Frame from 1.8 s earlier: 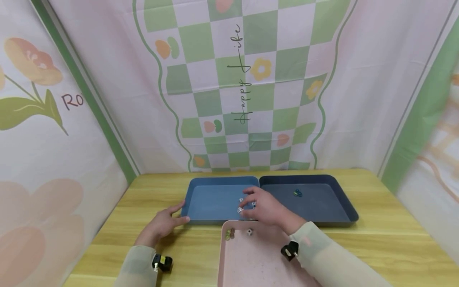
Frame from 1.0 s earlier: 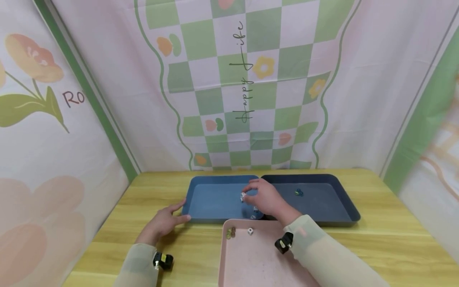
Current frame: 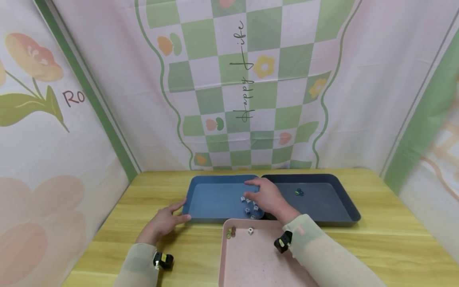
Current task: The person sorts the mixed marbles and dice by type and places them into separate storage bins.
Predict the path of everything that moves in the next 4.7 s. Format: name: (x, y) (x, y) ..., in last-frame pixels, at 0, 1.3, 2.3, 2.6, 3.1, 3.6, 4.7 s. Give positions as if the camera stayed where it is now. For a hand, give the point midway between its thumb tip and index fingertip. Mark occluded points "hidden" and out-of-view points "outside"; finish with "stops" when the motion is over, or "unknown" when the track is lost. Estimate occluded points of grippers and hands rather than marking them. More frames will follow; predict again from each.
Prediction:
white die: (250, 230) (250, 230) (253, 232) (254, 233) (254, 233) (248, 231) (243, 194)
right hand: (253, 189) (256, 223) (261, 233) (262, 234) (262, 234) (259, 229) (252, 196)

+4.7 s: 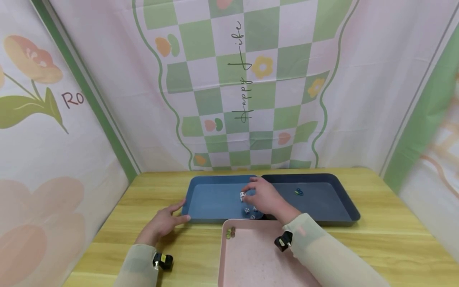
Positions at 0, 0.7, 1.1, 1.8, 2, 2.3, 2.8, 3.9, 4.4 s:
right hand: (251, 197) (246, 187) (247, 187) (247, 192) (246, 194) (243, 203) (240, 226) (245, 239) (244, 243)

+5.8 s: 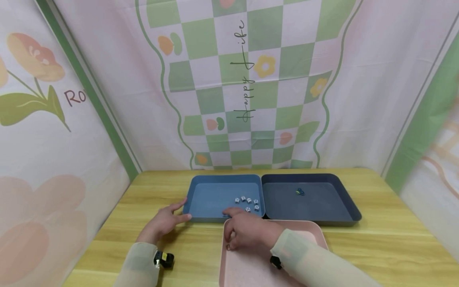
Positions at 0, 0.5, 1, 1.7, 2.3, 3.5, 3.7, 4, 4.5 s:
dark glass marble: hidden hidden hidden (232, 226) (265, 177) hidden hidden hidden hidden
right hand: (237, 246) (238, 250) (238, 247) (242, 225) (274, 178) (300, 167) (300, 166) (293, 165) (277, 171)

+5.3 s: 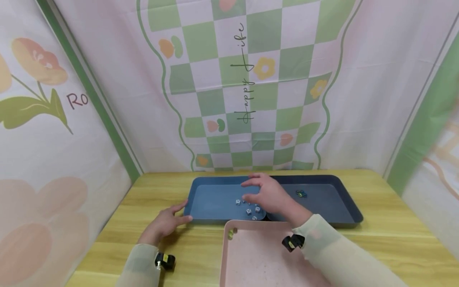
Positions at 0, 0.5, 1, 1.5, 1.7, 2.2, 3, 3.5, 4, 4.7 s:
yellow-green glass marble: (230, 237) (230, 237) (230, 237) (230, 237) (230, 237) hidden hidden hidden (232, 227) (247, 196)
right hand: (252, 192) (240, 215) (241, 231) (240, 237) (238, 239) (238, 243) (239, 242) (239, 241) (241, 225) (256, 197)

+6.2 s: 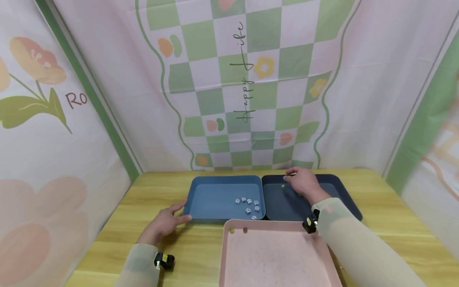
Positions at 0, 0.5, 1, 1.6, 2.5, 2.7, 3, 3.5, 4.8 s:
right hand: (294, 175) (296, 171) (289, 170) (268, 184) (252, 223) (253, 225) (255, 228) (254, 230) (256, 231)

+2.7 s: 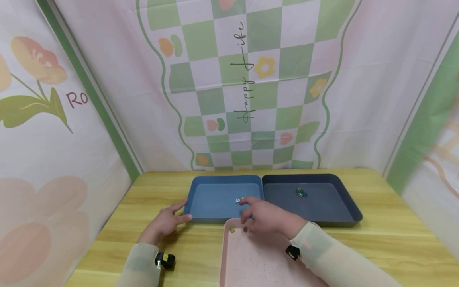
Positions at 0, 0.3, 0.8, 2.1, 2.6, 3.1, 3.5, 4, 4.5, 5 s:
dark brown glass marble: (245, 230) (245, 229) (245, 230) hidden (246, 230) (238, 224) (242, 210) (263, 181) (278, 177) (283, 177)
right hand: (253, 225) (255, 227) (254, 230) (257, 231) (253, 229) (248, 226) (251, 210) (272, 180) (287, 176) (292, 174)

